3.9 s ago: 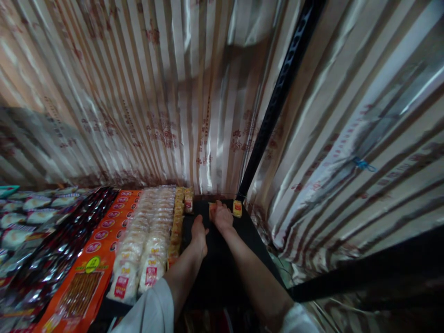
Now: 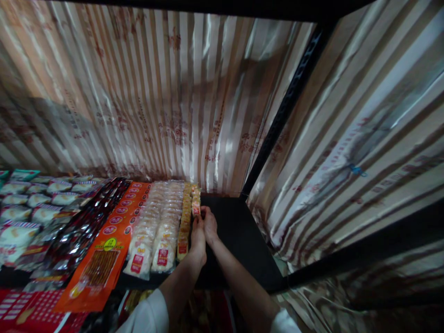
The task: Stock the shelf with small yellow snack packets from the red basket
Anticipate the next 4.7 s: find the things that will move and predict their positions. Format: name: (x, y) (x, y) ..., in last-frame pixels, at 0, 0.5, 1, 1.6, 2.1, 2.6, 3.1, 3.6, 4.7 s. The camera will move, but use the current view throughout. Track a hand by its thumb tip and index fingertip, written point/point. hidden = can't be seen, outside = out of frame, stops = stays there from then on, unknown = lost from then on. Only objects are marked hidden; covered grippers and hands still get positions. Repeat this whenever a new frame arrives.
small yellow snack packet: hidden hidden hidden hidden hidden (174, 320) (195, 290) (207, 241) (195, 218)
right hand: (200, 216)/(199, 211) (198, 212)/(198, 205) (202, 218)/(203, 210) (186, 319)/(179, 312) (174, 330)/(171, 323) (180, 324)/(179, 304) (196, 307)/(197, 289) (210, 248)/(209, 238) (198, 222)/(198, 213)

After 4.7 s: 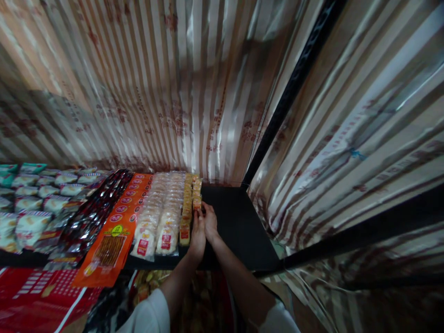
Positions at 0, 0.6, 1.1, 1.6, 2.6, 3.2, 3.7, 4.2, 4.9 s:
small yellow snack packet: hidden hidden hidden (201, 296) (210, 267) (207, 266) (207, 229) (198, 209) (197, 209)
left hand: (201, 217)/(197, 210) (202, 228)/(202, 222) (191, 307)/(199, 297) outside/(194, 324) (195, 288)/(192, 269) (199, 269)/(202, 256) (203, 244)/(204, 230) (204, 226)/(199, 217) (203, 222)/(199, 214)
right hand: (200, 210)/(200, 202) (203, 221)/(205, 212) (199, 289)/(194, 282) (199, 326)/(194, 315) (212, 277)/(218, 268) (213, 276)/(217, 254) (210, 237)/(210, 230) (202, 217)/(202, 214) (200, 214)/(200, 206)

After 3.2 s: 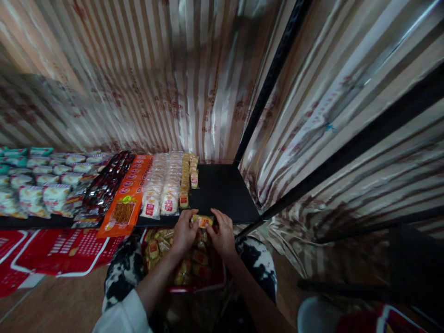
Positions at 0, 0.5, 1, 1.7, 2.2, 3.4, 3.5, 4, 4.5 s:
small yellow snack packet: (203, 222) (203, 196) (196, 182) stops
left hand: (196, 220)/(199, 212) (199, 203)/(200, 194) (200, 193)/(197, 187) (199, 191)/(197, 185) (200, 193)/(196, 188) (180, 240)/(180, 235) (180, 239)/(180, 235) (180, 235)/(181, 234) (179, 246)/(180, 245)
right hand: (207, 225)/(211, 211) (205, 200)/(206, 196) (199, 187)/(199, 185) (197, 185)/(197, 180) (198, 188)/(200, 178) (186, 238)/(181, 233) (186, 238)/(181, 233) (184, 231)/(182, 230) (186, 241)/(186, 243)

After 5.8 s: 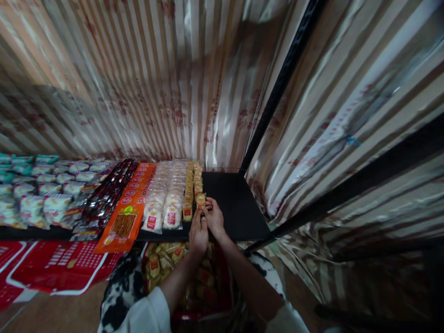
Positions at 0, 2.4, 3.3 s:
small yellow snack packet: hidden (177, 280) (199, 209)
left hand: (202, 219)/(201, 210) (174, 291)/(173, 275) (198, 226)/(197, 217)
right hand: (204, 207)/(205, 199) (179, 286)/(178, 282) (203, 215)/(203, 205)

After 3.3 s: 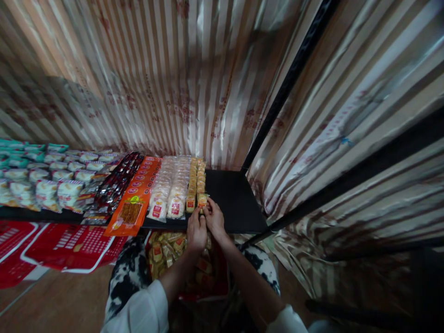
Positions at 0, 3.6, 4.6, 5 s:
right hand: (206, 208)/(206, 199) (213, 174)/(206, 174) unknown

